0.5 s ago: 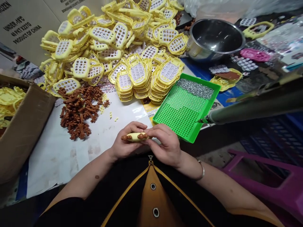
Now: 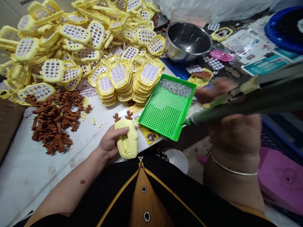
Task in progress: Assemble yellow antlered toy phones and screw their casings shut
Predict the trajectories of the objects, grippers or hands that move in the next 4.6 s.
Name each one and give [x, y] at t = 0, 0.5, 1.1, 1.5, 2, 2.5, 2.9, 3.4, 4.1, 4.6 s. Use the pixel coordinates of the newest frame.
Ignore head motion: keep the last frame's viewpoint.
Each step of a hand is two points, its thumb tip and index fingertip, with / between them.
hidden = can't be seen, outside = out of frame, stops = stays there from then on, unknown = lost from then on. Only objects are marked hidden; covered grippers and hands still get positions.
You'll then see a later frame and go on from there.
yellow antlered toy phone: [126, 137] [142, 135] [141, 131] stops
electric screwdriver: [246, 102] [236, 88] [223, 85] [223, 85] [226, 83] [227, 91] [220, 103] [218, 101] [218, 117] [237, 83]
left hand: [131, 129]/[133, 126] [151, 128]/[151, 123] [149, 124]/[149, 119] [150, 123]/[150, 120] [150, 122]/[150, 120] [152, 122]/[149, 120] [153, 125]/[152, 120] [153, 125]/[153, 119] [153, 126]/[151, 120] [153, 126]/[150, 117]
right hand: [224, 118]/[200, 106] [182, 94]/[183, 82] [175, 95]/[179, 87] [176, 95]/[179, 87] [173, 96]/[179, 87] [186, 97]/[197, 83] [197, 119]/[209, 97] [182, 119]/[191, 99] [161, 130]/[172, 124] [183, 95]/[191, 83]

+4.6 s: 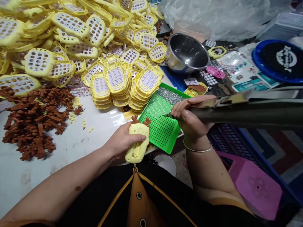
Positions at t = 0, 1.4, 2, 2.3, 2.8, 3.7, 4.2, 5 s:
yellow antlered toy phone: [137, 143] [140, 145] [140, 144] [140, 139] [137, 130] [135, 125] stops
electric screwdriver: [239, 110] hidden [238, 160] [250, 135] [233, 109] [245, 166] [238, 162] [230, 111]
left hand: [149, 138]/[146, 127] [152, 142]/[149, 139] [152, 143]/[150, 139] [149, 132]/[148, 125] [143, 128]/[139, 116] [142, 123]/[134, 113] [144, 124]/[136, 113] [142, 122]/[135, 113]
right hand: [183, 111]/[193, 102] [186, 152]/[206, 142] [164, 153]/[180, 157] [190, 130]/[207, 125] [171, 114]/[176, 105] [193, 159]/[213, 155] [170, 154]/[185, 156] [172, 112]/[176, 106]

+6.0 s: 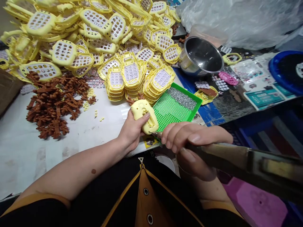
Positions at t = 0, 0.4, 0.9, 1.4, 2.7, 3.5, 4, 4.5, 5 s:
yellow antlered toy phone: [144, 117] [144, 117] [139, 119] [94, 159] hidden hidden hidden hidden hidden
electric screwdriver: [239, 161] [232, 164] [254, 169] [188, 141] stops
yellow phone back shell: hidden hidden hidden hidden hidden outside hidden hidden [21, 143]
green and brown circuit board: hidden hidden hidden hidden hidden outside hidden [33, 136] [78, 145]
left hand: [151, 113]/[142, 107] [150, 115]/[141, 107] [146, 117]/[138, 108] [88, 168]/[103, 145] outside unknown
right hand: [178, 151]/[195, 147] [162, 150]/[176, 154] [189, 159]/[216, 149] [125, 184]/[129, 156] [58, 188]/[64, 180] [61, 176]/[67, 172] [58, 175]/[66, 172] [13, 171]/[21, 147] [58, 176]/[56, 160]

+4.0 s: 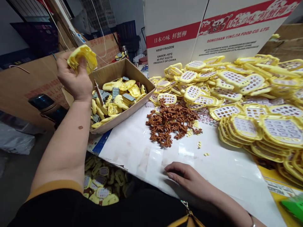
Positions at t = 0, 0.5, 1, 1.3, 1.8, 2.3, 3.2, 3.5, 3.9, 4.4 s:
yellow phone back shell: [83, 59] [155, 103] [172, 135] [187, 145] [196, 151] [197, 156] [211, 171] [216, 173] [225, 178] [225, 180]
green and brown circuit board: [98, 93] [160, 131] [187, 159] [197, 169] [199, 172] [200, 180] [204, 199] [209, 202] [209, 200] [209, 199]
small round black speaker: hidden hidden hidden hidden hidden [243, 195] [220, 164] [236, 170] [245, 175] [239, 171]
left hand: [83, 55]/[75, 57] [157, 102]/[150, 97] [166, 130]/[174, 122] [179, 149]/[188, 131] [198, 167]/[201, 136] [185, 160]/[202, 141] [200, 160]/[222, 167] [205, 166]/[224, 166] [216, 175]/[234, 176] [214, 173]/[235, 185]
right hand: [167, 173]/[164, 174] [166, 151]/[161, 136] [197, 182]/[184, 163] [210, 184]/[194, 171] [215, 187]/[202, 175] [240, 204]/[228, 175] [231, 175]/[223, 162] [242, 181]/[247, 174] [248, 179]/[250, 172] [244, 176]/[245, 170]

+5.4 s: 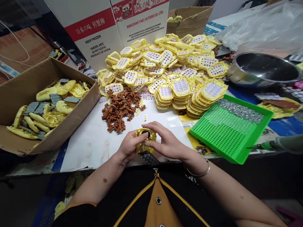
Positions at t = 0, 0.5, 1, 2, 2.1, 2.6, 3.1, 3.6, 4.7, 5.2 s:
yellow phone back shell: [145, 141] [137, 141] [144, 146] [142, 146] [144, 145] [144, 146] [147, 145] [145, 144] [143, 142] [143, 141]
green and brown circuit board: [150, 159] [149, 139] [150, 122] [160, 131] [158, 131] [152, 128] [158, 126] [156, 134] [147, 143] [146, 143]
left hand: [148, 132]/[149, 133] [141, 126]/[142, 129] [156, 143]/[153, 136] [150, 137]/[150, 136] [150, 137]/[150, 136] [151, 137]/[149, 136] [150, 139]/[150, 133] [147, 138]/[148, 135] [143, 138]/[145, 134] [145, 138]/[145, 135]
right hand: [145, 143]/[142, 126] [159, 147]/[147, 134] [149, 117]/[152, 124] [161, 137]/[160, 128] [161, 132]/[163, 129] [153, 128]/[149, 120] [156, 120]/[156, 119] [155, 130]/[159, 128] [148, 141]/[152, 138] [146, 140]/[151, 139]

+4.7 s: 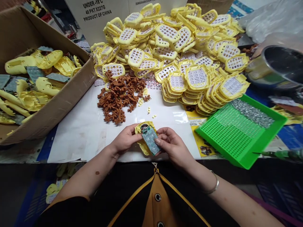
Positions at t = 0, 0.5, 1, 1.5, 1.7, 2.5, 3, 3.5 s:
electric screwdriver: [284, 154] [284, 154] [284, 154] [284, 154] [284, 154] [284, 154] [284, 154] outside
yellow phone back shell: [146, 138] [146, 137] [145, 141] [144, 141] [144, 139] [146, 136] [147, 134] [206, 131]
green and brown circuit board: [152, 141] [150, 140] [147, 144] [146, 144] [146, 141] [147, 137] [147, 135] [205, 132]
small round black speaker: [144, 128] [144, 127] [143, 129] [144, 129] [144, 127] [148, 124] [149, 123] [212, 118]
left hand: [147, 135]/[149, 129] [150, 134]/[149, 130] [148, 135]/[149, 130] [148, 136]/[150, 131] [150, 137]/[149, 127] [155, 138]/[152, 129] [156, 136]/[153, 126] [220, 136]/[213, 124]
right hand: [154, 139]/[157, 134] [151, 137]/[154, 135] [147, 154]/[145, 130] [144, 153]/[144, 129] [143, 150]/[145, 128] [150, 141]/[149, 126] [160, 141]/[159, 121] outside

